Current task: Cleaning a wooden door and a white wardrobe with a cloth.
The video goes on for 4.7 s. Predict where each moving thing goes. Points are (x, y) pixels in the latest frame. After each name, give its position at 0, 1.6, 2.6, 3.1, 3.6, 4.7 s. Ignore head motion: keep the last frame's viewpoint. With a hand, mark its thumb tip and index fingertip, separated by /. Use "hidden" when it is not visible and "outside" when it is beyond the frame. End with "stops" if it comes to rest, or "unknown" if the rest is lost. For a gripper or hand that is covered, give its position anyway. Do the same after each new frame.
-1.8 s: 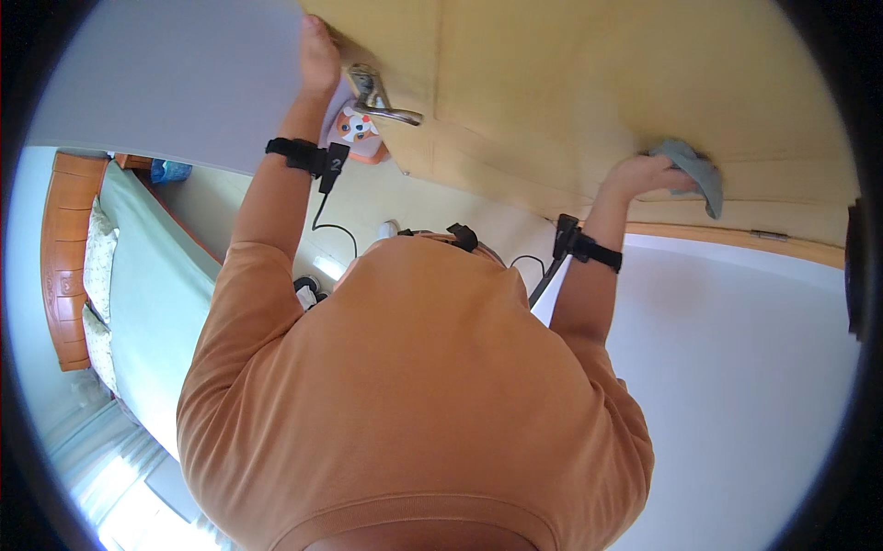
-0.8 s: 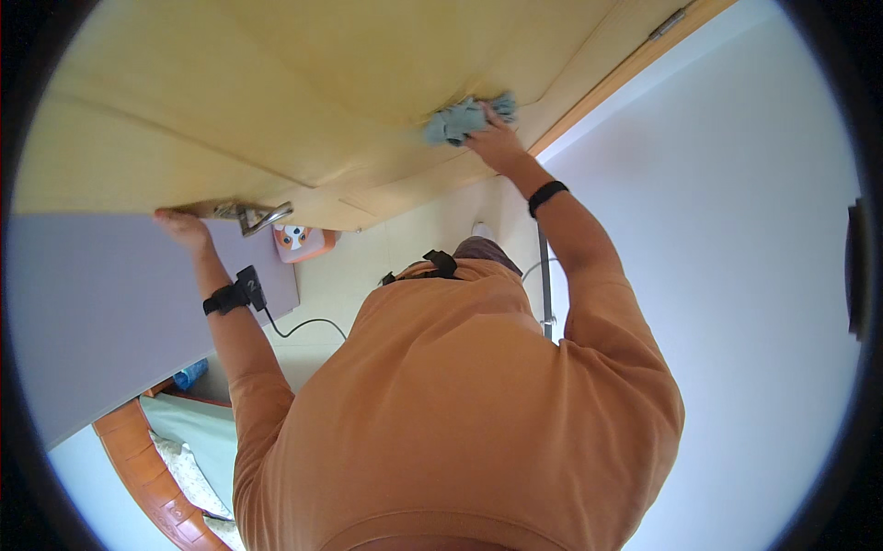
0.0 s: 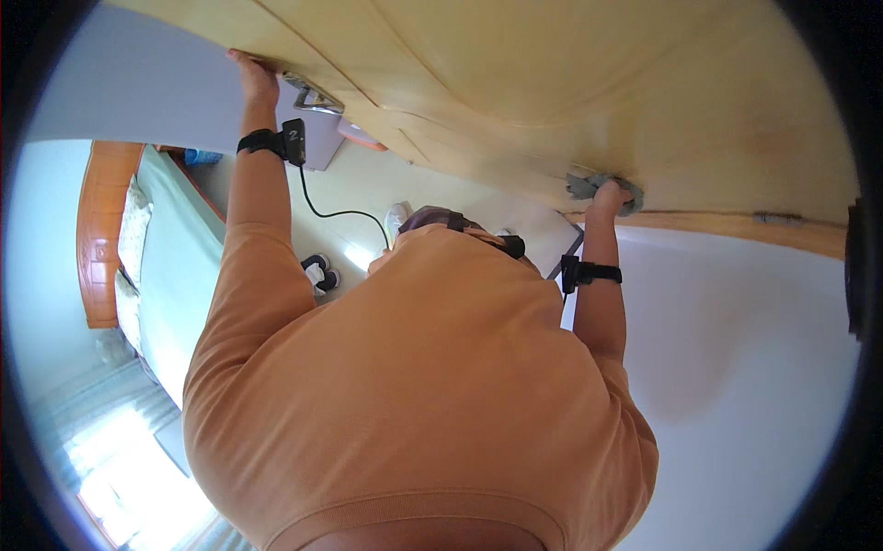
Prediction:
grey-green cleaning cloth: (602, 189) (660, 221) (617, 219) (509, 251) (456, 293) (374, 288)
left hand: (223, 50)/(247, 34) (206, 77)/(227, 61) (402, 218)/(394, 207) (409, 250)/(407, 235) (411, 289)/(415, 272) (346, 291)/(336, 270)
right hand: (609, 168)/(624, 173) (681, 232)/(684, 225) (593, 205)/(612, 207) (509, 241)/(505, 237) (480, 299)/(478, 281) (371, 250)/(364, 240)

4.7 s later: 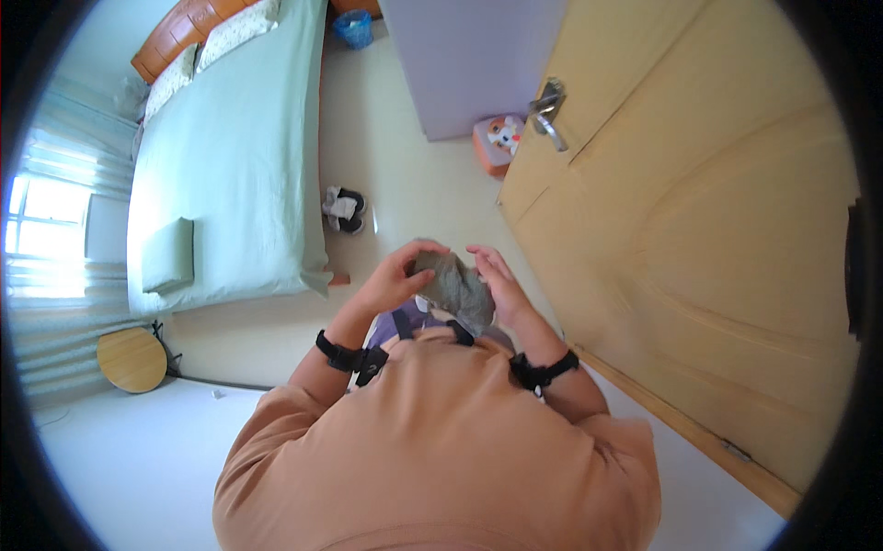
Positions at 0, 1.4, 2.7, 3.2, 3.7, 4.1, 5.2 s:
grey-green cleaning cloth: (454, 287) (299, 45) outside outside hidden hidden hidden
left hand: (434, 268)/(445, 247) (289, 46)/(291, 42) outside outside outside outside unknown
right hand: (475, 257)/(473, 243) (334, 18)/(334, 15) outside outside outside outside outside

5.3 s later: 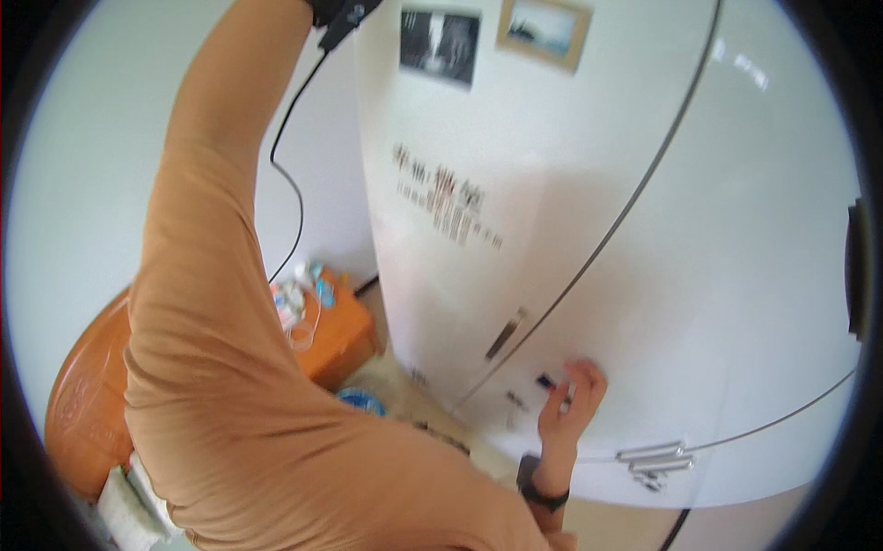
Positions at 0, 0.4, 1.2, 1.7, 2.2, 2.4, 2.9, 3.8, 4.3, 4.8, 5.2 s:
grey-green cleaning cloth: hidden hidden outside outside outside (704, 44) (566, 72) (386, 113) (591, 224) (467, 179) (374, 182)
right hand: (567, 384)/(569, 362) (605, 415)/(608, 396) (587, 381)/(581, 368) (586, 386)/(593, 365) (626, 401)/(653, 384) (615, 398)/(638, 380) (617, 417)/(634, 393) (601, 396)/(644, 391) (581, 396)/(601, 377) (590, 403)/(604, 380) (597, 413)/(624, 398)

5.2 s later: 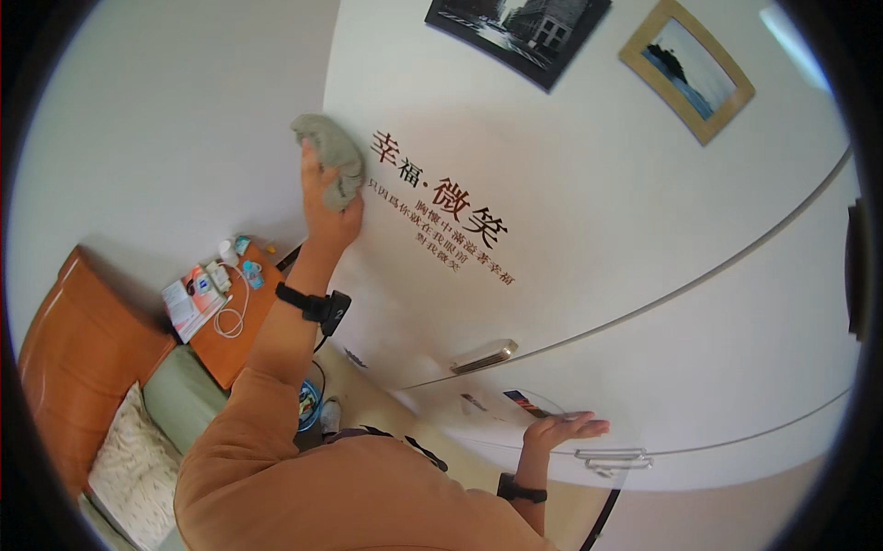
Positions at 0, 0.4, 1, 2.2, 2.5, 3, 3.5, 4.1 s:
grey-green cleaning cloth: (333, 156) (358, 183) (492, 314) (342, 215) (411, 254) (414, 316) (357, 237) (332, 241)
left hand: (352, 183)/(348, 153) (384, 216)/(365, 186) (487, 350)/(494, 318) (367, 241)/(357, 220) (427, 292)/(424, 268) (436, 335)/(415, 311) (388, 255)/(345, 230) (340, 254)/(331, 237)
right hand: (563, 416)/(595, 408) (563, 413)/(597, 405) (536, 416)/(544, 397) (539, 417)/(566, 411) (530, 413)/(556, 405) (519, 415)/(521, 396) (522, 418)/(537, 405) (518, 425)/(540, 413)

